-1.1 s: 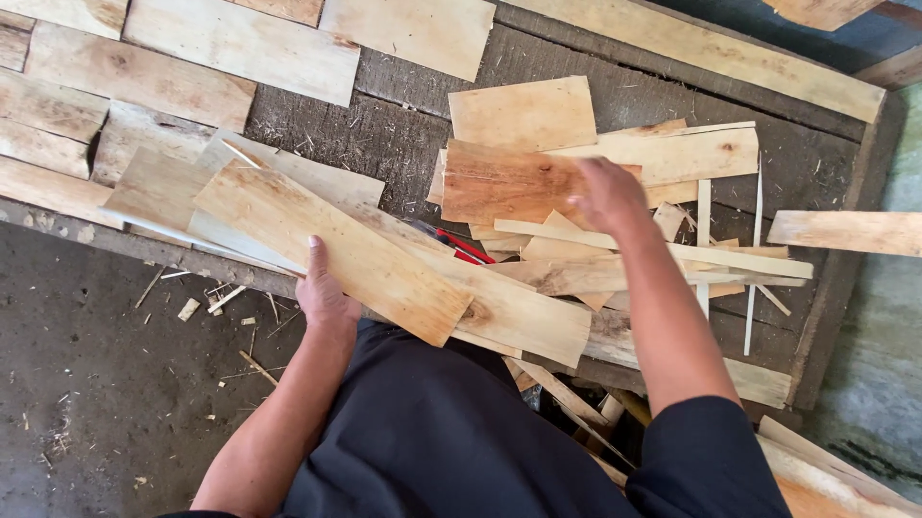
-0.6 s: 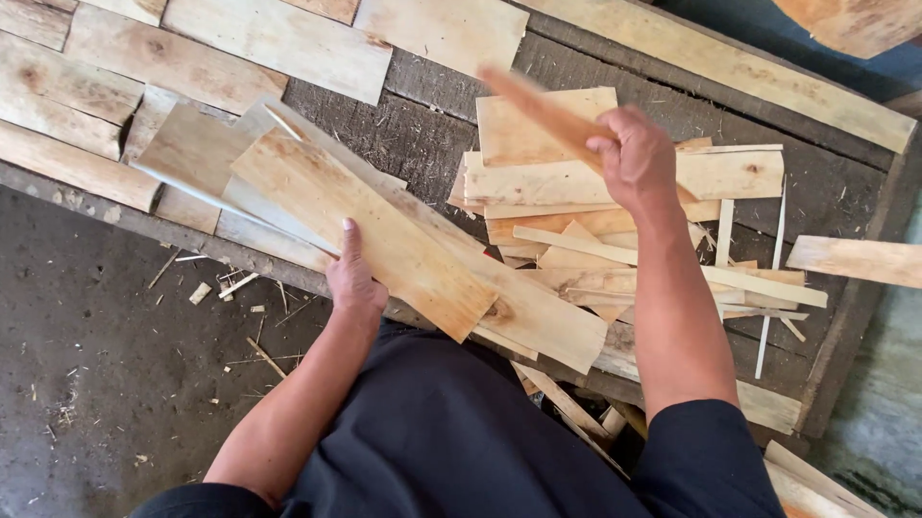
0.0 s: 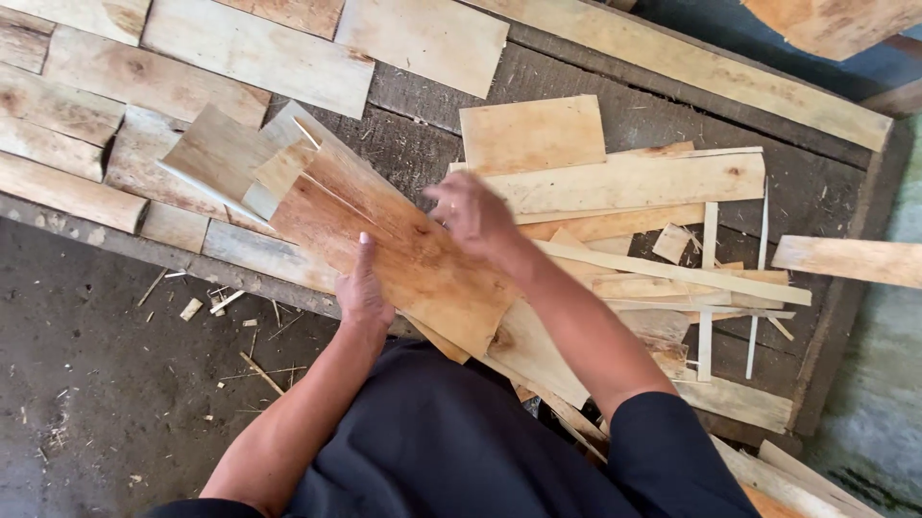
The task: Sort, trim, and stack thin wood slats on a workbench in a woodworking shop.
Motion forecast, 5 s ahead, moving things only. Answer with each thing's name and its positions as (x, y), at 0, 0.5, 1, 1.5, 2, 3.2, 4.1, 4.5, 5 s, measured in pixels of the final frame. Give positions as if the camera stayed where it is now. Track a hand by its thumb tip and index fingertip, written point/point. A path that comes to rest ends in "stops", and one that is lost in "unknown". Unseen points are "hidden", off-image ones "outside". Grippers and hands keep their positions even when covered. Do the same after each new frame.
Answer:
stack of thin wood slats: (372, 256) (354, 275) (371, 273) (374, 258) (345, 265) (355, 263) (394, 265) (309, 276) (240, 277)
reddish-brown wood slat: (392, 255) (361, 260) (376, 258) (392, 256) (354, 260) (367, 263) hidden hidden hidden
short wide pale wood sheet: (533, 134) (531, 135) (551, 125) (388, 237) (349, 250) (365, 252) hidden hidden hidden
long pale knotted wood slats: (612, 186) (612, 186) (612, 186) (612, 186) (592, 184) (574, 186) (414, 270) (332, 261) (248, 260)
light tan wood slat: (605, 224) (605, 224) (605, 224) (605, 224) (605, 224) (605, 224) (605, 224) (575, 212) (592, 180)
left hand: (364, 237)/(364, 228) (322, 256)/(322, 248) (334, 252)/(339, 246) (343, 245)/(363, 234) (320, 250)/(326, 247) (333, 249)/(337, 246) (377, 235)/(385, 232) (276, 257)/(291, 251) (180, 277)/(203, 256)
right hand: (435, 211)/(429, 197) (529, 175)/(527, 143) (548, 121)/(563, 126) (430, 198)/(415, 178) (575, 222)/(554, 154) (570, 187)/(579, 171) (431, 224)/(435, 172) (566, 222)/(552, 174) (589, 190)/(598, 183)

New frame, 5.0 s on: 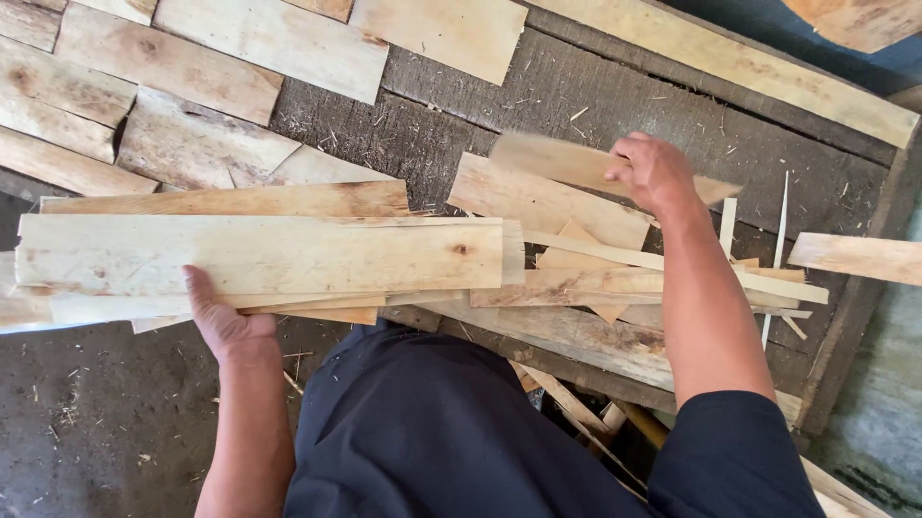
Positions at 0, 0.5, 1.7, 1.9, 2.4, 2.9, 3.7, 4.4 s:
stack of thin wood slats: (248, 268) (259, 266) (335, 239) (340, 241) (231, 253) (233, 260) (238, 236) (158, 68)
long pale knotted wood slats: (262, 252) (270, 257) (366, 248) (382, 246) (273, 236) (259, 245) (202, 231) (96, 28)
light tan wood slat: (612, 170) (566, 189) (337, 218) (349, 227) (231, 250) (217, 256) (143, 253) (34, 29)
pinkish pale wood slat: (547, 206) (543, 196) (332, 218) (332, 229) (199, 258) (185, 262) (176, 255) (70, 48)
bunch of narrow wood offcut strips: (660, 276) (660, 276) (660, 276) (660, 276) (668, 266) (679, 261) (658, 240) (658, 240)
left hand: (187, 267)/(209, 245) (195, 269)/(217, 252) (288, 239)/(318, 226) (300, 234)/(319, 224) (169, 260)/(182, 253) (141, 277)/(158, 259) (148, 270)/(174, 247) (100, 75)/(133, 74)
right hand: (606, 180)/(615, 172) (564, 206)/(577, 169) (396, 224)/(391, 165) (366, 241)/(358, 186) (623, 293)/(615, 214) (629, 274)/(639, 232) (652, 261)/(696, 220) (579, 334)/(612, 307)

